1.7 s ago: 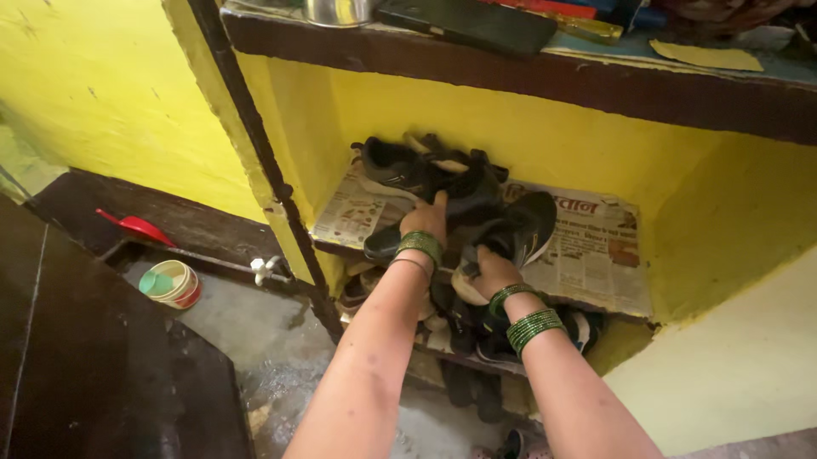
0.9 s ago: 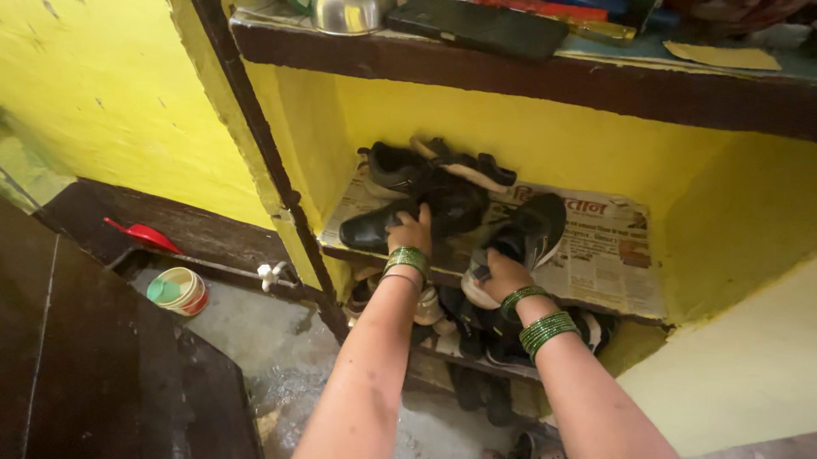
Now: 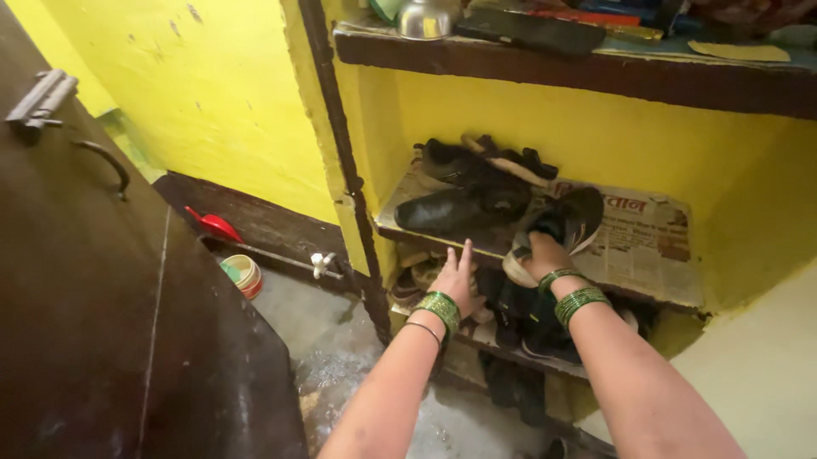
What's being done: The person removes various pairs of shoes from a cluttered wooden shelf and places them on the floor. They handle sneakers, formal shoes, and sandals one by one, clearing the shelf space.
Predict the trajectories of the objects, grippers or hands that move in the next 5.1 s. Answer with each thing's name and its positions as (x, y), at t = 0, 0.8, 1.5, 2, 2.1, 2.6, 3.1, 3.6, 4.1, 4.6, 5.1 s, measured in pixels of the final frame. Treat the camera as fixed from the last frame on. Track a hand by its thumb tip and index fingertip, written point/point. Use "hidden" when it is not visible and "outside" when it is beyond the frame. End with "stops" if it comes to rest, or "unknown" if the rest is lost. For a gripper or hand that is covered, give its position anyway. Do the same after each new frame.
blue-grey lace-up sneaker: (562, 227) (548, 274) (519, 347) (495, 406) (489, 410) (443, 415) outside outside outside outside outside
left hand: (482, 302)/(464, 239) (506, 332)/(482, 296) (505, 399)/(488, 378) (472, 450)/(463, 424) (467, 452)/(452, 424) outside/(429, 438) outside outside outside outside outside
right hand: (519, 254)/(528, 240) (528, 326)/(528, 321) outside/(520, 449) outside outside outside outside outside outside outside outside

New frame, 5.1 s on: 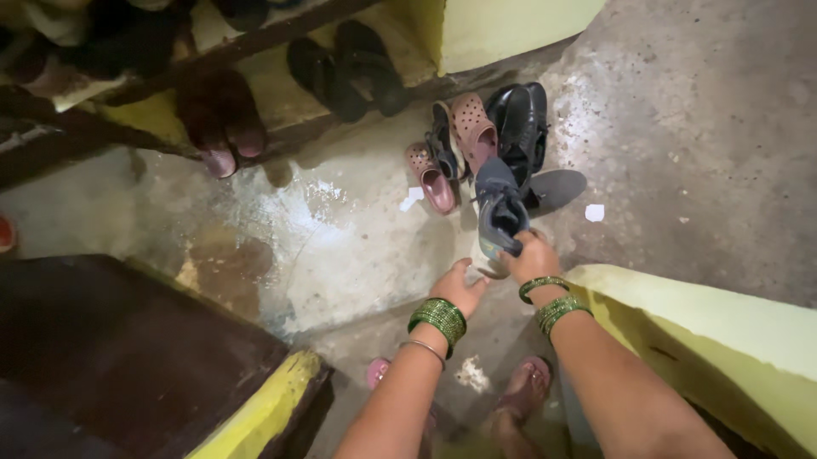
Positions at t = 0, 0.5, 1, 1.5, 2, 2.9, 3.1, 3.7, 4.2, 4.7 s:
blue-grey lace-up sneaker: (502, 212) (490, 130) (487, 137) (497, 129) stops
left hand: (486, 280)/(467, 259) (476, 251)/(461, 232) (480, 251)/(463, 232) (469, 273)/(456, 247) (397, 304)/(385, 261) outside outside outside outside outside
right hand: (500, 253)/(515, 238) (488, 173)/(499, 155) (482, 204)/(497, 176) (465, 246)/(465, 224) (378, 274)/(375, 241) outside outside outside outside outside

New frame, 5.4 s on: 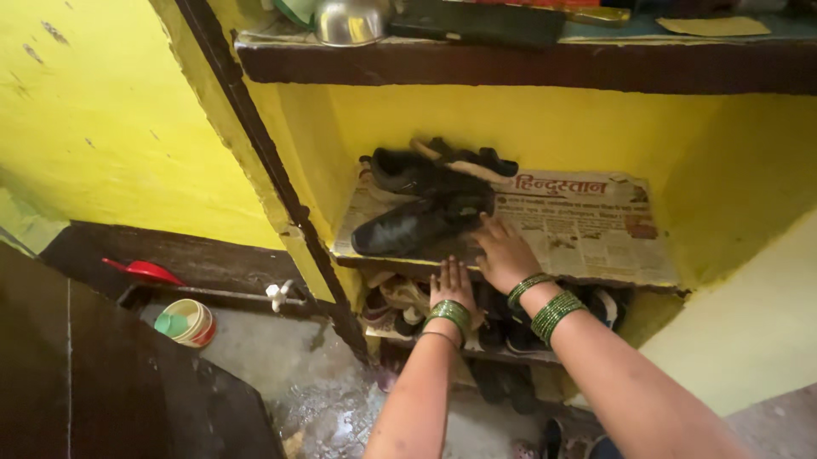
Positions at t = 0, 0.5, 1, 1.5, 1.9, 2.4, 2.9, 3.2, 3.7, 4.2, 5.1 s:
black leather formal shoe: (423, 222) (426, 231) (446, 233) (513, 245) (517, 246) (516, 245) (518, 239) (523, 251) (440, 323) (399, 367) (418, 432)
left hand: (482, 313)/(459, 261) (465, 316)/(459, 263) (467, 311)/(459, 264) (467, 307)/(458, 264) (465, 304)/(459, 264) (466, 302)/(458, 254) (546, 357)/(512, 315) (553, 387)/(519, 344) (485, 351)/(456, 354) (433, 401)/(406, 401) outside
right hand: (477, 259)/(471, 232) (480, 251)/(477, 251) (489, 254)/(477, 253) (561, 273)/(547, 273) (558, 277)/(547, 275) (556, 286)/(548, 270) (559, 280)/(548, 270) (578, 279)/(557, 274) (511, 381)/(501, 376) outside/(449, 457) outside

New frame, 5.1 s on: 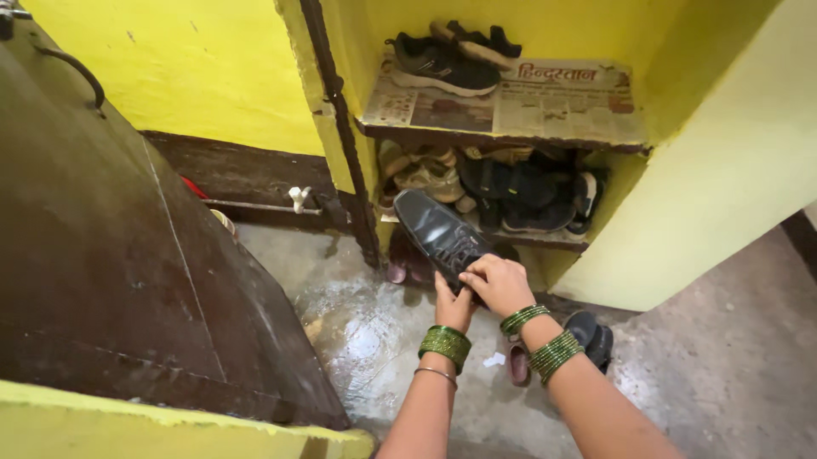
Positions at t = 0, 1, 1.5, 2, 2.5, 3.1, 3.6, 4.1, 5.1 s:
black leather formal shoe: (447, 242) (568, 316) (517, 321) (515, 328) (550, 335) (577, 383) (586, 396) (593, 368) (601, 347)
left hand: (471, 279)/(442, 262) (564, 369)/(540, 313) (503, 359)/(482, 311) (503, 357)/(482, 316) (559, 369)/(528, 329) (576, 407)/(563, 390) (575, 416)/(567, 393) (575, 400)/(571, 383) (568, 379)/(560, 361)
right hand: (463, 277)/(470, 275) (594, 322)/(588, 318) (531, 342)/(518, 305) (527, 347)/(533, 295) (584, 387)/(602, 374) (582, 432)/(576, 425) (587, 423)/(582, 426) (592, 392)/(589, 393) (562, 366)/(565, 363)

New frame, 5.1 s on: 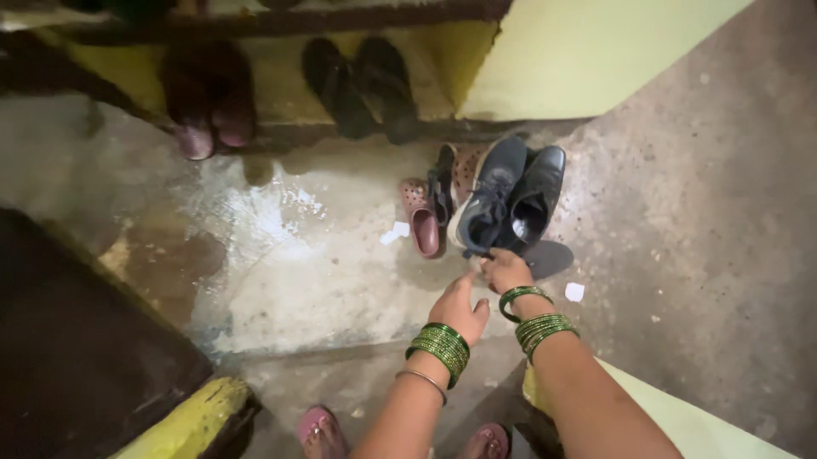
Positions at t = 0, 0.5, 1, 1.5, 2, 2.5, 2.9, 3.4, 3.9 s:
left hand: (487, 300)/(472, 268) (431, 359)/(394, 289) outside unknown
right hand: (484, 260)/(490, 250) (426, 308)/(422, 292) (247, 415)/(260, 351) outside outside outside outside outside outside

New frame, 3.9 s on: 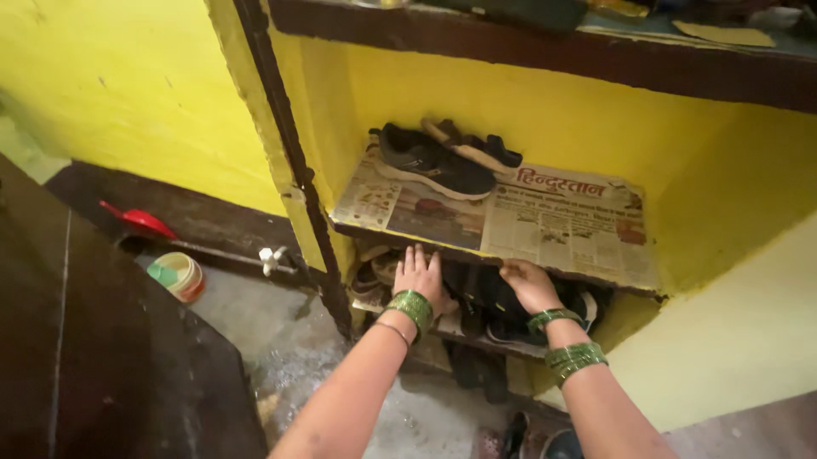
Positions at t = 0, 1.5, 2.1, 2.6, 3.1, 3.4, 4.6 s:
dark strapped sandal with beige sole: (474, 145) (465, 147) (490, 201) (484, 224) (438, 258) (400, 266) (395, 311)
left hand: (454, 303)/(433, 246) (430, 258)/(431, 229) (441, 259)/(436, 241) (456, 292)/(442, 264) (451, 276)/(442, 276) (405, 301)/(386, 277) (380, 340)/(378, 300)
right hand: (500, 270)/(504, 260) (490, 172)/(499, 166) (517, 248)/(517, 240) (488, 266)/(494, 262) (449, 298)/(453, 291) (413, 335)/(413, 322) (411, 272)/(406, 262)

